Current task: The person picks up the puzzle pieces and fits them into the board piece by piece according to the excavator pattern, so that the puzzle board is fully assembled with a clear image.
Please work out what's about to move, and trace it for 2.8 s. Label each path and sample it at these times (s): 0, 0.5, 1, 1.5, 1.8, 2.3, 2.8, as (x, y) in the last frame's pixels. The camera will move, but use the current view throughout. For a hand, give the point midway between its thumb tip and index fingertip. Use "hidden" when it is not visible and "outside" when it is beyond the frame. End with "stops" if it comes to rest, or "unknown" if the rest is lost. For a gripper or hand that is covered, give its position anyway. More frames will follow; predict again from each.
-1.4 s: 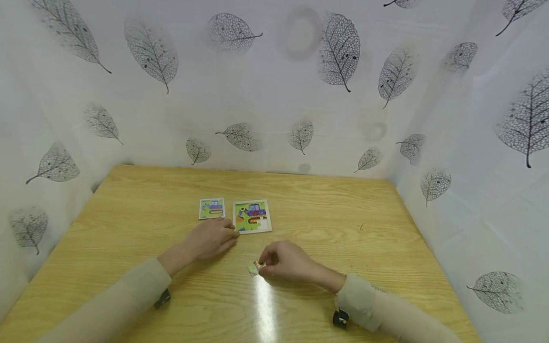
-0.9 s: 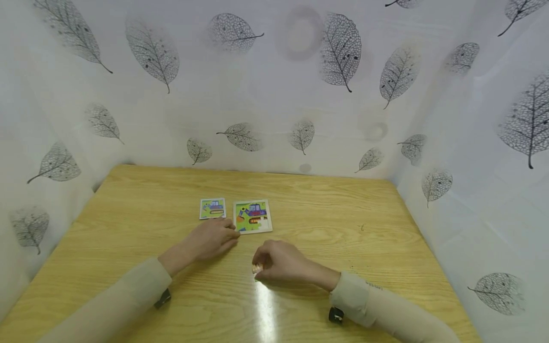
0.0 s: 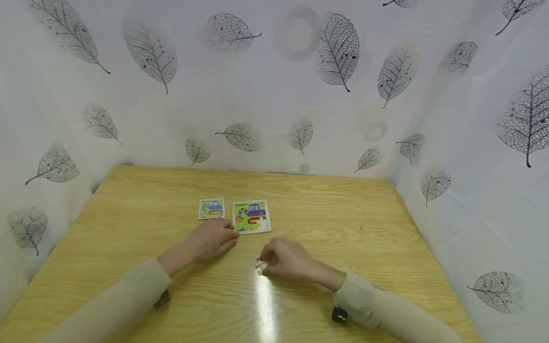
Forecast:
green and red jigsaw puzzle piece: (261, 267) (260, 265) (264, 241) (261, 223) (262, 223) (261, 225) hidden
right hand: (262, 270) (263, 267) (266, 240) (266, 222) (265, 221) (262, 224) unknown

